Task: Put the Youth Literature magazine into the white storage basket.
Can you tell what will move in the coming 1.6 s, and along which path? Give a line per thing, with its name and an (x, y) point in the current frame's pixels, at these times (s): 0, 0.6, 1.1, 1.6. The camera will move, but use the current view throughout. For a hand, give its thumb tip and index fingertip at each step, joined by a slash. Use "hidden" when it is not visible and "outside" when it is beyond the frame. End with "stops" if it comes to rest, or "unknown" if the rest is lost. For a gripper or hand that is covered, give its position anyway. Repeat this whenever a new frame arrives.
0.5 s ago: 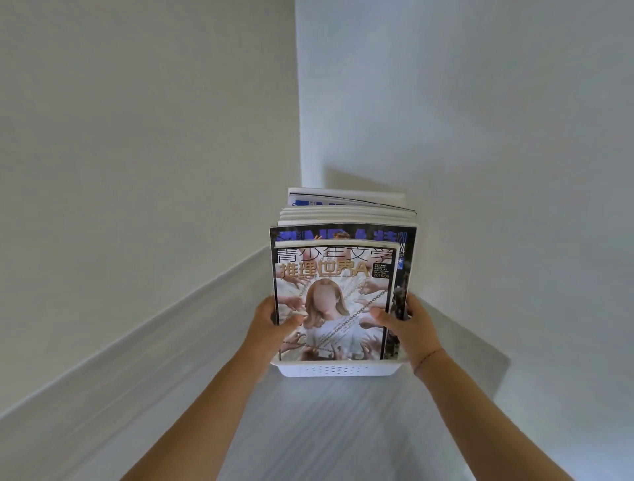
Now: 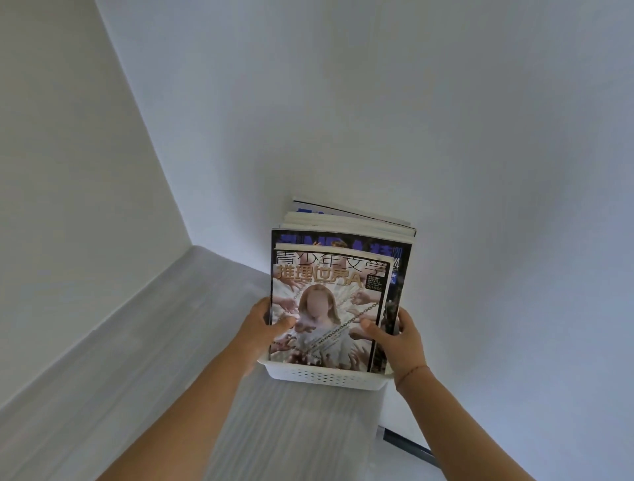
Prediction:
white storage basket filled with magazines: (335, 300) (336, 292) (336, 292) (337, 283)
left hand: (296, 315)/(293, 304) (294, 308)/(287, 294) (271, 294)/(289, 289) (272, 280)/(290, 275)
right hand: (361, 318)/(374, 306) (357, 313)/(380, 313) (357, 326)/(376, 336) (352, 313)/(378, 311)

